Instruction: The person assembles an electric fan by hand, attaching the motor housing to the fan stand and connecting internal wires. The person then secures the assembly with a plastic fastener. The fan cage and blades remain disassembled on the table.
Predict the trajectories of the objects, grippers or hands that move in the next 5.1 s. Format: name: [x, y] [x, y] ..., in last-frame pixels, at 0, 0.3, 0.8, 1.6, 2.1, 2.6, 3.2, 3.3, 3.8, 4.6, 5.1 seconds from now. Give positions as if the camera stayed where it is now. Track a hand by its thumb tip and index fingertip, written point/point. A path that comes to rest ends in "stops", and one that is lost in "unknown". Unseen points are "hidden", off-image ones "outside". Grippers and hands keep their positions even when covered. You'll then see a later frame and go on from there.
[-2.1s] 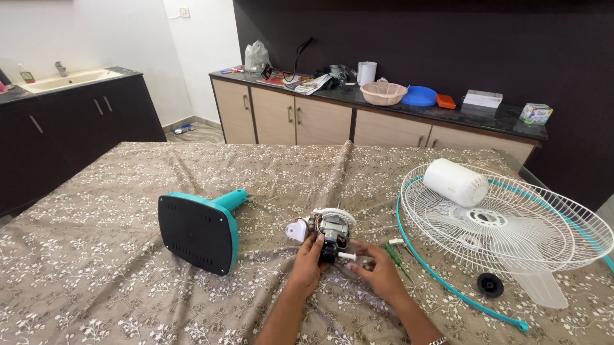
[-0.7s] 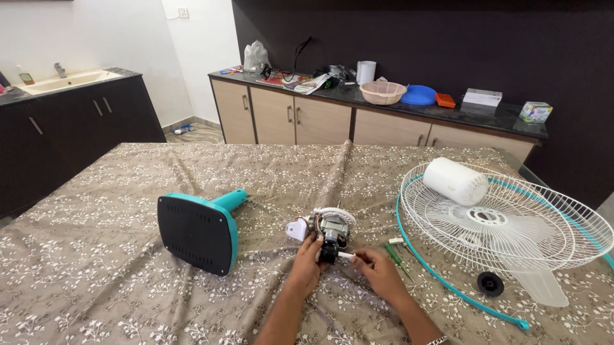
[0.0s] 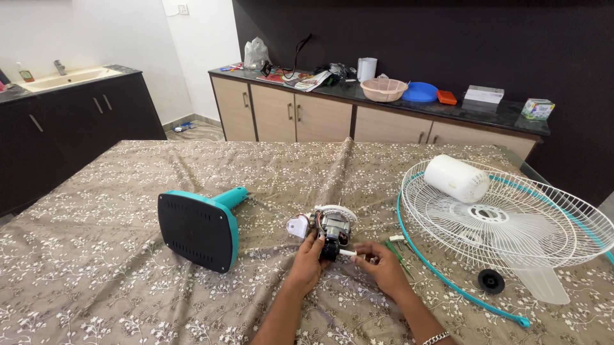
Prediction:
fan motor assembly: [334, 229] [334, 229] [334, 230] [333, 229] [334, 229] [335, 228] [336, 228] [336, 228] [336, 229] [347, 237] [333, 239]
left hand: [320, 238]/[319, 230] [320, 238]/[317, 231] [321, 239]/[321, 230] [320, 239]/[318, 231] [320, 238]/[318, 231] [321, 237]/[319, 229] [322, 237]/[321, 228] [322, 236]/[321, 228] [322, 237]/[320, 229] [343, 244]/[330, 234] [317, 237]/[312, 248]
right hand: [353, 260]/[355, 251] [352, 260]/[351, 255] [353, 259]/[351, 255] [352, 258]/[352, 253] [352, 258]/[352, 251] [352, 259]/[352, 255] [351, 259]/[353, 257] [351, 260]/[353, 257] [351, 260]/[354, 256] [343, 266]/[361, 235] [337, 265]/[347, 238]

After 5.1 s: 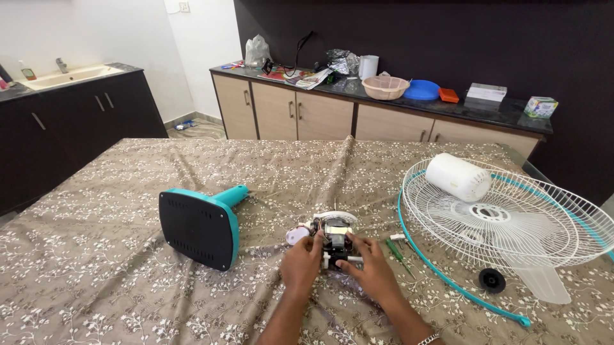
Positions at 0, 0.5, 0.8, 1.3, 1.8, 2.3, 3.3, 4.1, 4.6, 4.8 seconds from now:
fan motor assembly: [335, 237] [331, 234] [332, 234] [336, 233] [337, 235] [337, 234] [334, 226] [310, 223] [314, 225] [319, 229]
white plastic motor cover: [459, 177] [459, 177] [459, 177] [459, 177] [457, 171] [454, 172] [452, 168] [374, 229] [375, 229] [371, 232]
left hand: [319, 234]/[314, 246] [308, 228]/[301, 222] [315, 235]/[301, 228] [323, 234]/[303, 214] [334, 215]/[327, 225] [337, 217]/[328, 222] [323, 215]/[324, 203] [294, 212]/[297, 206] [299, 216]/[302, 219] [306, 220]/[310, 216]
right hand: [338, 263]/[348, 236] [335, 267]/[349, 237] [349, 264]/[358, 236] [371, 245]/[376, 227] [431, 193]/[448, 170] [453, 209]/[467, 164] [443, 181]/[475, 157] [402, 208]/[386, 223] [403, 213]/[385, 225] [398, 215]/[384, 217]

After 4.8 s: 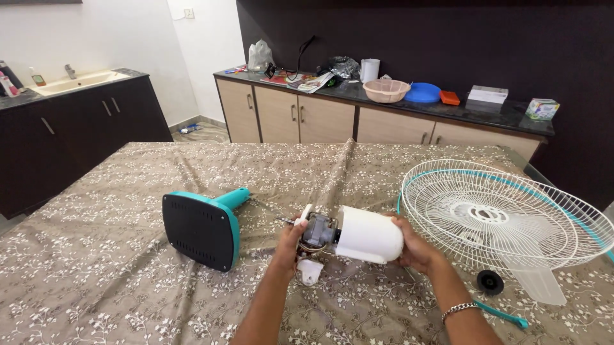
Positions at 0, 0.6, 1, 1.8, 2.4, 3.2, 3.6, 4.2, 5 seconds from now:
fan motor assembly: [318, 232] [315, 230] [312, 229] [323, 232] [339, 237] [342, 239] [357, 230] [369, 225] [393, 218]
white plastic motor cover: [369, 235] [381, 230] [414, 189] [435, 191] [440, 200] stops
teal fan stand with black underside: [208, 225] [208, 225] [208, 225] [208, 225] [208, 225] [208, 225] [215, 215] [246, 257] [275, 224]
left hand: [305, 223]/[309, 218] [300, 220]/[310, 221] [297, 220]/[302, 223] [310, 220]/[319, 227] [336, 245]/[325, 218] [300, 222]/[287, 212] [229, 226]/[197, 204] [245, 207]/[258, 182] [297, 234]/[291, 221]
right hand: [397, 218]/[383, 219] [407, 208]/[398, 210] [450, 181]/[430, 187] [419, 206]/[445, 179] [339, 248]/[373, 216] [345, 258]/[356, 228] [357, 252]/[377, 224] [362, 245]/[388, 223] [378, 235]/[407, 224]

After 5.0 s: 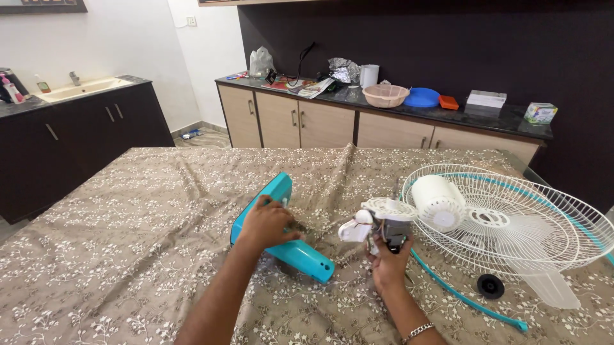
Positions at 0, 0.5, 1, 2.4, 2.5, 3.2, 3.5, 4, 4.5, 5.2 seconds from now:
fan motor assembly: [391, 222] [393, 225] [378, 227] [372, 220] [374, 220] [384, 227] [378, 225] [378, 224] [376, 223] [368, 228]
teal fan stand with black underside: [274, 230] [270, 231] [274, 223] [255, 225] [251, 227] [254, 233] [256, 231] [258, 230] [264, 218] [262, 229]
left hand: [296, 239]/[290, 226] [285, 241]/[255, 241] [313, 238]/[306, 239] [295, 230]/[307, 224] [294, 231]/[306, 223] [304, 242]/[309, 230] [304, 240]/[314, 231] [307, 236]/[316, 232] [312, 232]/[313, 231] [322, 242]/[322, 233]
right hand: [376, 239]/[405, 228] [380, 237]/[410, 230] [364, 241]/[393, 227] [363, 240]/[391, 227] [365, 239]/[393, 227] [373, 241]/[398, 232] [368, 242]/[395, 230] [368, 240]/[397, 230] [365, 241]/[397, 229] [359, 242]/[387, 230]

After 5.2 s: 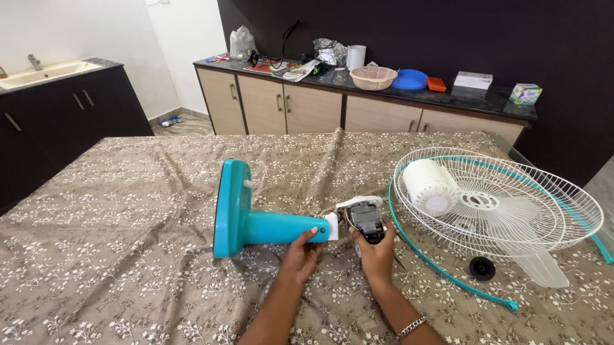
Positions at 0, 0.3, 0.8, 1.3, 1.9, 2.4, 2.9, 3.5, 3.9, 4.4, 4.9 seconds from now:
fan motor assembly: [363, 216] [355, 217] [355, 221] [353, 226] stops
left hand: [314, 230]/[313, 221] [305, 230]/[306, 220] [304, 227]/[304, 222] [305, 230]/[306, 228] [307, 230]/[303, 240] [324, 263]/[320, 269] [327, 248]/[328, 240] [320, 250]/[321, 243] [326, 253]/[325, 246] [323, 246]/[324, 239] [324, 246]/[325, 241]
right hand: [352, 229]/[380, 216] [350, 232]/[367, 225] [354, 241]/[372, 222] [402, 234]/[404, 228] [401, 237]/[403, 233] [398, 235]/[404, 232] [328, 246]/[323, 243] [332, 252]/[331, 247] [335, 251]/[334, 249] [332, 253]/[333, 246] [332, 249]/[334, 243]

